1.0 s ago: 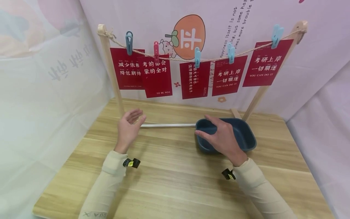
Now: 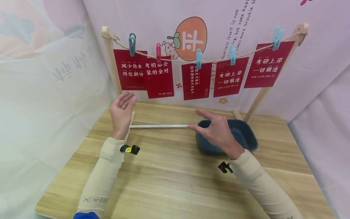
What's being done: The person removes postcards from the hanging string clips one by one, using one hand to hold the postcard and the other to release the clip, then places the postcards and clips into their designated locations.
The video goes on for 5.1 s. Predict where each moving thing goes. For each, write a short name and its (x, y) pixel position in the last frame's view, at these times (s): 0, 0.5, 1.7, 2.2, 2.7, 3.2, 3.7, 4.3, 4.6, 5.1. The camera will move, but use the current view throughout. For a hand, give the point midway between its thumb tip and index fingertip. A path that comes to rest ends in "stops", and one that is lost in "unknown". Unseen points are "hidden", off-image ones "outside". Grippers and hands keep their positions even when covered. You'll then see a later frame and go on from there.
left hand: (136, 94) (132, 89) (129, 89) (128, 89) stops
right hand: (196, 119) (190, 115) (171, 92) (160, 80) (149, 63) (144, 48) (141, 40) (136, 36) (132, 35) (131, 39)

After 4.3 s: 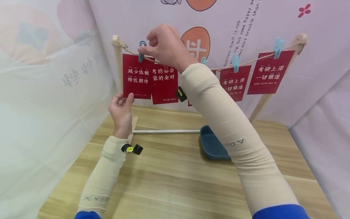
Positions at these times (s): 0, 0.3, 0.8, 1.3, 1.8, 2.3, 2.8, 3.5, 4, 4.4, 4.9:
red postcard reading 减少依赖 降低期待: (138, 77) (138, 76) (138, 76) (138, 76) (137, 77) (139, 80) (139, 83) (140, 88) (140, 93) (141, 96) (141, 102)
dark teal clothespin: (142, 51) (141, 51) (141, 51) (142, 50) (144, 45) (145, 39) (153, 44) (163, 53) (168, 59) (174, 65) (179, 72)
left hand: (133, 92) (134, 92) (134, 92) (133, 92) (133, 93) (134, 95) (136, 97) (137, 102) (136, 106) (137, 109) (137, 115)
right hand: (145, 45) (141, 43) (140, 47) (141, 43) (145, 36) (145, 33) (154, 37) (164, 46) (170, 53) (175, 59) (180, 67)

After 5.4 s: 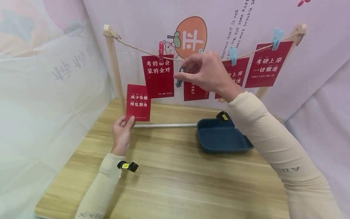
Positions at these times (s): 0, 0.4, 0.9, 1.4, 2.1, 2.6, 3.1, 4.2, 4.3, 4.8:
red postcard reading 减少依赖 降低期待: (139, 103) (139, 109) (139, 115) (142, 125) (145, 134) (144, 138) (145, 141) stops
dark teal clothespin: (180, 77) (188, 86) (196, 97) (201, 110) (205, 118) (208, 124) (209, 128) (209, 136) (209, 137) (208, 140)
left hand: (135, 115) (134, 120) (132, 124) (131, 130) (134, 133) (135, 138) (135, 140) (136, 138) stops
right hand: (182, 72) (191, 81) (197, 93) (202, 106) (207, 116) (210, 124) (209, 127) (209, 134) (209, 135) (208, 139)

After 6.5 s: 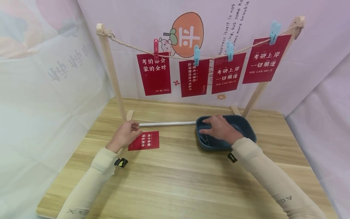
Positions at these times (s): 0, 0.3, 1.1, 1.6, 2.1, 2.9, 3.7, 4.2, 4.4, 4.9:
left hand: (144, 128) (144, 127) (146, 122) (148, 120) (149, 117) (150, 110) (150, 98) (151, 92) stops
right hand: (205, 127) (204, 127) (201, 123) (200, 119) (198, 115) (193, 109) (189, 102) (187, 96) (187, 94) (184, 90)

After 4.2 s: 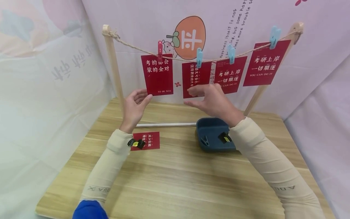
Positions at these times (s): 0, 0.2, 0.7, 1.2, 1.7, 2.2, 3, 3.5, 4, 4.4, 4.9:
red clothespin: (160, 51) (160, 51) (160, 51) (160, 51) (160, 51) (160, 51) (160, 51) (160, 50) (161, 48) (166, 46) (169, 40)
right hand: (189, 97) (189, 94) (187, 91) (180, 79) (174, 64) (168, 54) (164, 43) (161, 44) (161, 41) (166, 37) (170, 32)

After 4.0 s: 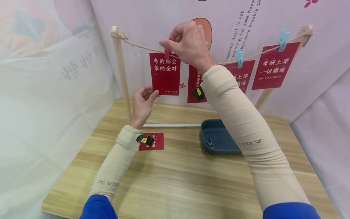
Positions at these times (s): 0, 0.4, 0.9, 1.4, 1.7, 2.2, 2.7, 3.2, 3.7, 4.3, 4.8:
red postcard reading 考的都会 蒙的全对: (165, 74) (166, 75) (165, 76) (164, 76) (164, 77) (163, 77) (163, 78) (163, 80) (164, 81) (164, 83) (165, 86)
red clothespin: (168, 51) (173, 48) (177, 43) (174, 45) (173, 50) (173, 59) (177, 63) (182, 71) (186, 79) (189, 87) (197, 94)
left hand: (161, 90) (162, 91) (161, 91) (160, 92) (160, 93) (160, 94) (159, 94) (159, 95) (160, 97) (160, 99) (161, 101)
right hand: (168, 43) (173, 40) (177, 34) (173, 39) (173, 44) (175, 53) (178, 58) (183, 65) (187, 74) (191, 82) (199, 90)

